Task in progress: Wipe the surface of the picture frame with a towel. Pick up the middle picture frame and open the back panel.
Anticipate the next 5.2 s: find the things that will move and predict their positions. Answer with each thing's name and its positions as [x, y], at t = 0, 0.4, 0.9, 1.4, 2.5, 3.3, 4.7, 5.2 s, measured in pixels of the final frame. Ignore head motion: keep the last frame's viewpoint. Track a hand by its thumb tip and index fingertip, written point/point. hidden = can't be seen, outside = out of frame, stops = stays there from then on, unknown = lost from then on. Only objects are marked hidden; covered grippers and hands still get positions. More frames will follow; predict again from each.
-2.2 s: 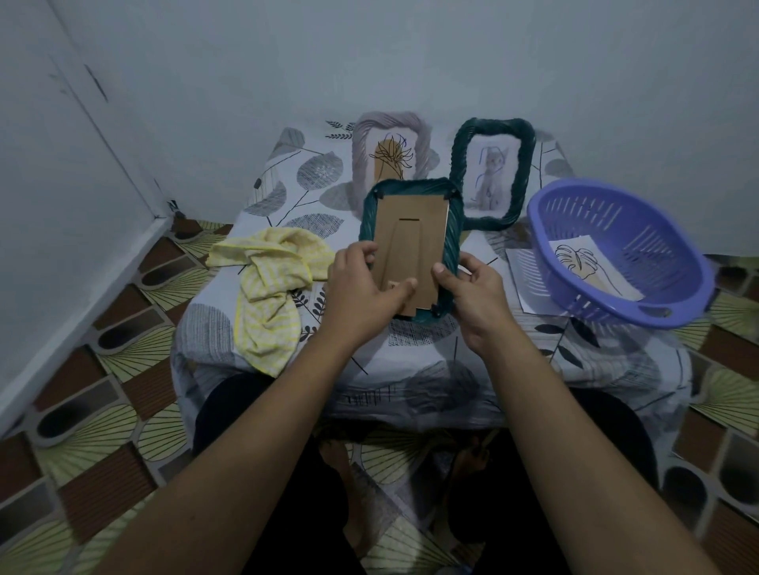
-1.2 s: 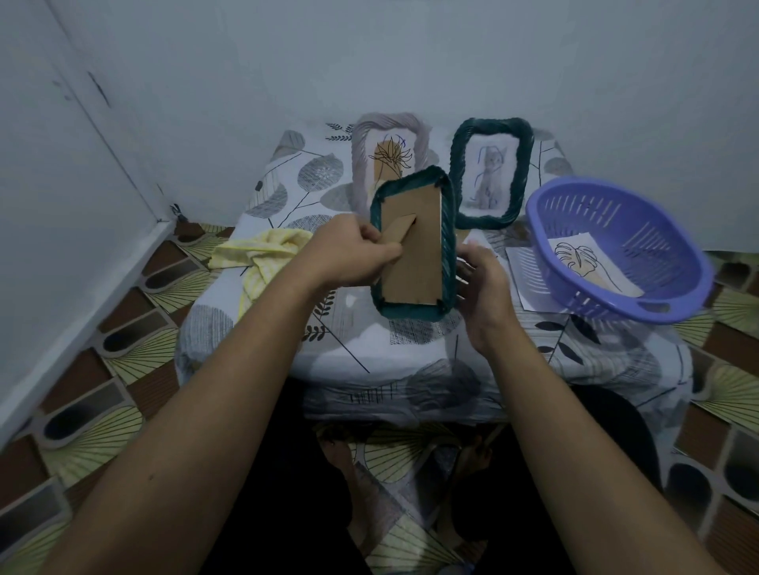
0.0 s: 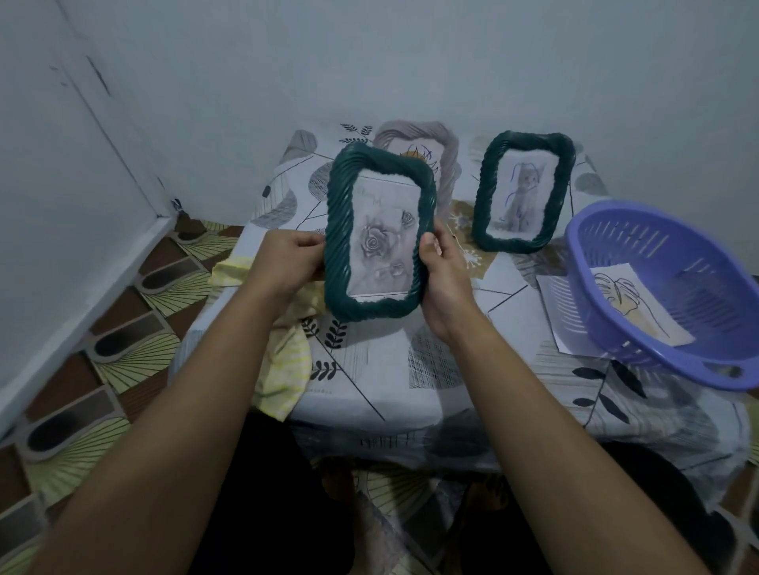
green picture frame with rose drawing: [379, 234] [349, 192] [319, 185] [314, 183] stops
pale grey picture frame: [421, 152] [421, 152] [421, 152] [421, 152] [421, 152] [416, 179] [480, 269] [473, 291]
paper with spiky plant drawing: [419, 155] [419, 155] [419, 155] [419, 155] [419, 155] [415, 182] hidden hidden
left hand: [337, 249]/[343, 252] [299, 172]/[331, 184] [275, 160]/[301, 168] [265, 156]/[300, 170] [311, 168]/[301, 148] [394, 223]/[373, 206] [438, 313]/[441, 303] [433, 279]/[430, 280]
right hand: [417, 237]/[413, 217] [386, 194]/[390, 177] [344, 208]/[355, 173] [332, 200]/[352, 171] [369, 199]/[363, 182] [428, 222]/[440, 199] [485, 244]/[492, 258] [498, 274]/[492, 281]

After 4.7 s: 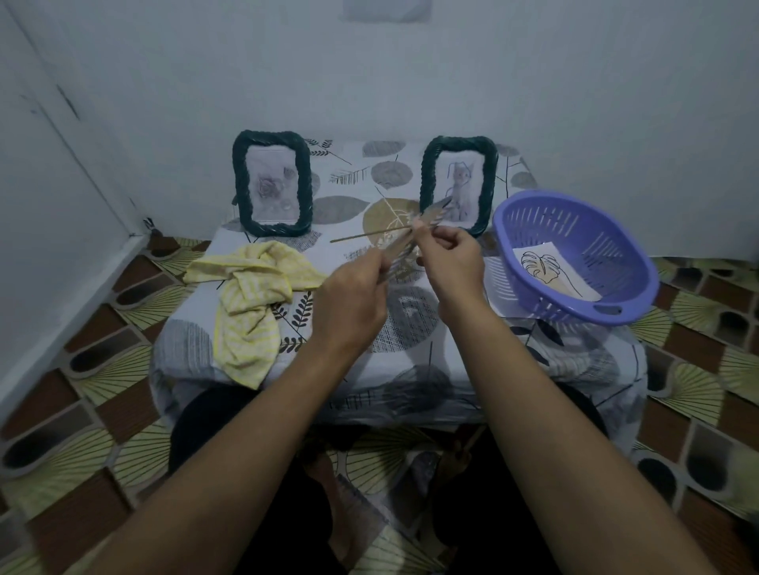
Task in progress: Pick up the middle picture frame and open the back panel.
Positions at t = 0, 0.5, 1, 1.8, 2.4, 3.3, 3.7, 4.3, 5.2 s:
pale grey picture frame: [409, 239] [407, 259] [395, 268] [400, 295] stops
brown cardboard back panel: hidden [403, 259] [394, 268] [399, 294] stops
left hand: [380, 279]/[381, 270] [372, 249]/[373, 253] [354, 253]/[363, 265] [400, 301]/[364, 292] [395, 307]/[361, 299] [377, 254]/[371, 263] [378, 253]/[370, 258] [390, 294]/[354, 264] [391, 293]/[355, 265]
right hand: [414, 221]/[424, 234] [431, 248]/[427, 255] [438, 247]/[442, 247] [404, 301]/[426, 287] [412, 293]/[436, 261] [411, 294]/[414, 270] [410, 295]/[413, 270] [411, 295]/[412, 275] [433, 258]/[432, 265]

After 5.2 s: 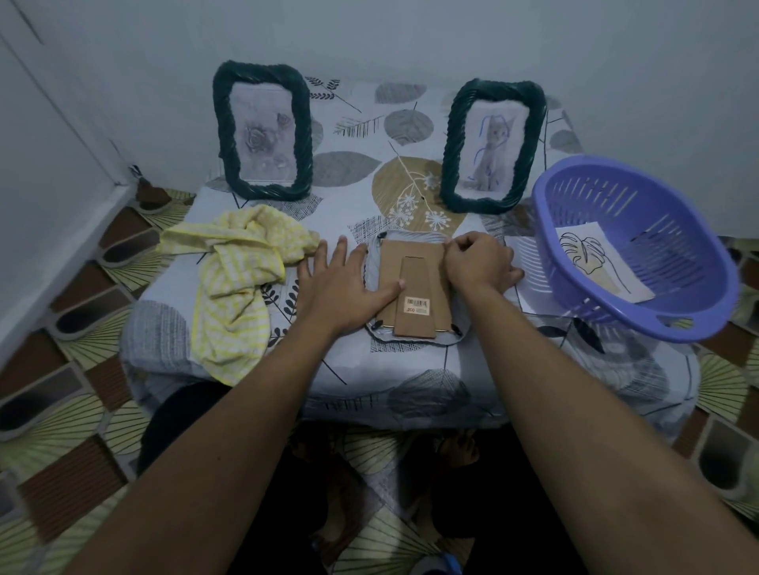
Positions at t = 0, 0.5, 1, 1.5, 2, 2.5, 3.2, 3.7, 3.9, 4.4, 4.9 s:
left hand: [402, 279]/[361, 241] [403, 281]/[361, 241] [393, 272]/[357, 235] [389, 347]/[375, 323] [392, 343]/[381, 333] [391, 281]/[366, 248] [409, 290]/[366, 245] [409, 291]/[365, 246] [410, 292]/[365, 247] [413, 293]/[366, 247] [425, 295]/[389, 267]
right hand: [454, 236]/[453, 245] [449, 251]/[450, 244] [421, 296]/[424, 264] [423, 297]/[426, 265] [423, 297]/[426, 264] [422, 297]/[425, 264] [453, 283]/[471, 238] [449, 318]/[463, 293] [458, 317]/[464, 298] [458, 313]/[465, 289] [467, 297]/[461, 287]

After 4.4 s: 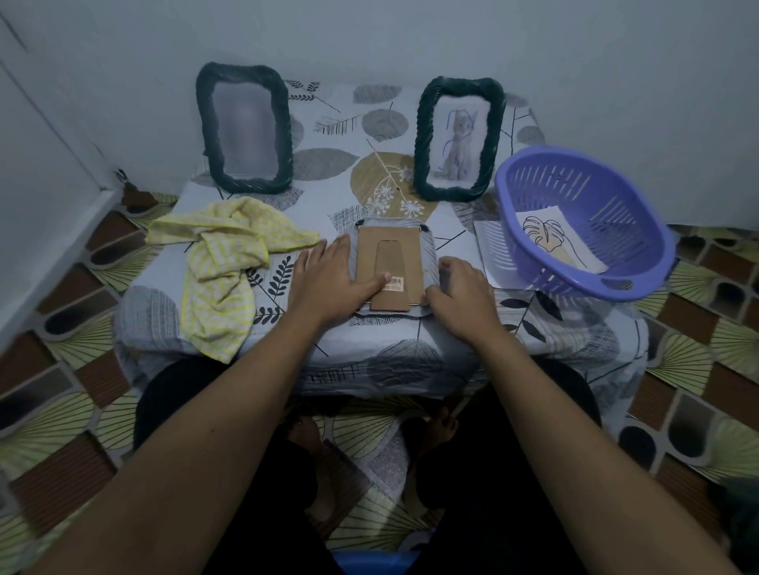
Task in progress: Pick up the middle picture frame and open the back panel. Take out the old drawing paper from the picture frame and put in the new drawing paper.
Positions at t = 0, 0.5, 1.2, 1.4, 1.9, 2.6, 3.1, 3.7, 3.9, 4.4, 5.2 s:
brown cardboard back panel: [389, 267] [401, 270] [408, 270] [408, 267] [405, 257] [338, 260] [313, 269] [308, 266] stops
paper with spiky plant drawing: hidden hidden hidden hidden hidden [397, 260] [397, 260] [397, 260] [403, 265] [411, 262] [476, 222]
left hand: [387, 270]/[344, 232] [399, 272]/[366, 250] [385, 259]/[376, 254] [382, 257]/[376, 256] [378, 253]/[377, 250] [328, 260]/[312, 245] [309, 274]/[288, 282] [350, 260]/[353, 256] [384, 258]/[379, 242] [400, 260]/[384, 231] [434, 214]/[434, 187]
right hand: [429, 287]/[436, 267] [436, 272]/[432, 266] [446, 266]/[438, 276] [445, 262]/[438, 267] [424, 249]/[429, 244] [366, 264]/[367, 251] [337, 277]/[348, 278] [397, 259]/[385, 242] [435, 258]/[432, 237] [437, 270]/[438, 248] [514, 243]/[527, 213]

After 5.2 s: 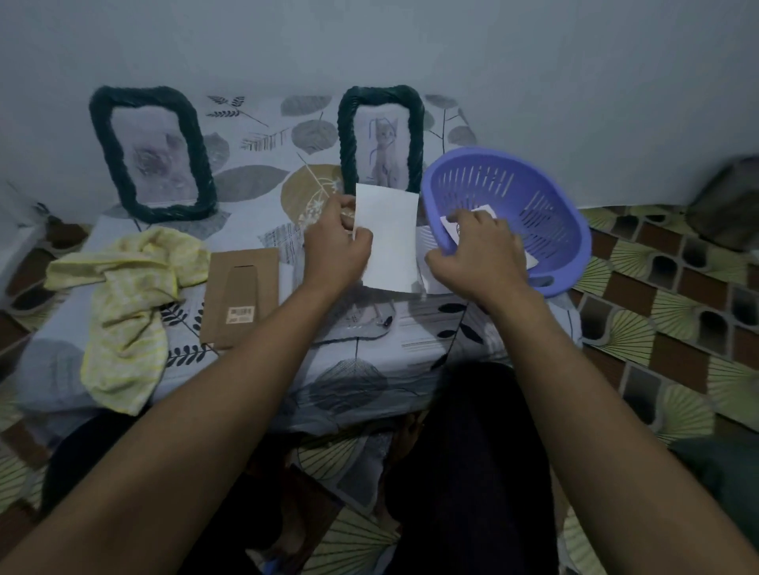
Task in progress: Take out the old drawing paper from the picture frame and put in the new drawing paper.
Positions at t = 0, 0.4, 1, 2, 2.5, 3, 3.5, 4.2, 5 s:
paper with spiky plant drawing: [387, 237] [432, 237] [443, 261] [425, 260] stops
paper with monstera leaf drawing: [477, 221] [477, 221] [477, 221] [469, 227] [464, 228] [426, 201] [312, 239] [338, 289] [338, 286]
left hand: [358, 228]/[355, 200] [402, 231]/[394, 219] [416, 251]/[407, 239] [434, 227]/[427, 235] [434, 227]/[427, 234] [399, 223]/[395, 224] [305, 260]/[298, 249] [316, 287]/[296, 264] [310, 283]/[303, 278]
right hand: [438, 250]/[450, 218] [468, 231]/[468, 230] [451, 249]/[443, 240] [473, 248]/[478, 243] [477, 242]/[482, 232] [440, 214]/[442, 219] [333, 247]/[340, 257] [363, 295]/[375, 293] [364, 287]/[375, 265]

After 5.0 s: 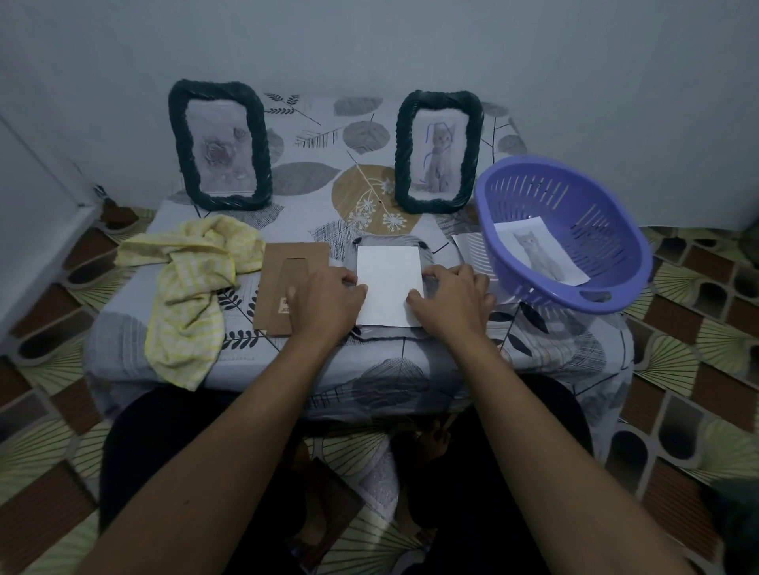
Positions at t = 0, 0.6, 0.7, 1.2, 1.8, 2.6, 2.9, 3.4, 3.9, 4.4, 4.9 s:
brown cardboard back panel: [288, 287] [288, 287] [288, 287] [295, 287] [297, 265] [395, 272] [392, 281] [391, 285] [391, 287] stops
left hand: [361, 280]/[353, 275] [363, 277]/[354, 274] [359, 274]/[352, 270] [281, 284]/[264, 284] [257, 259]/[263, 255] [366, 276]/[359, 273] [361, 276]/[356, 273] [361, 279]/[357, 275] [360, 285]/[356, 278] [363, 285]/[357, 283] [374, 295]/[357, 290]
right hand: [414, 288]/[426, 268] [416, 284]/[429, 268] [415, 280]/[429, 266] [333, 302]/[326, 284] [331, 289]/[321, 284] [428, 283]/[429, 275] [426, 290]/[425, 281] [423, 290]/[421, 282] [423, 292]/[423, 282] [420, 278]/[421, 260] [391, 274]/[397, 247]

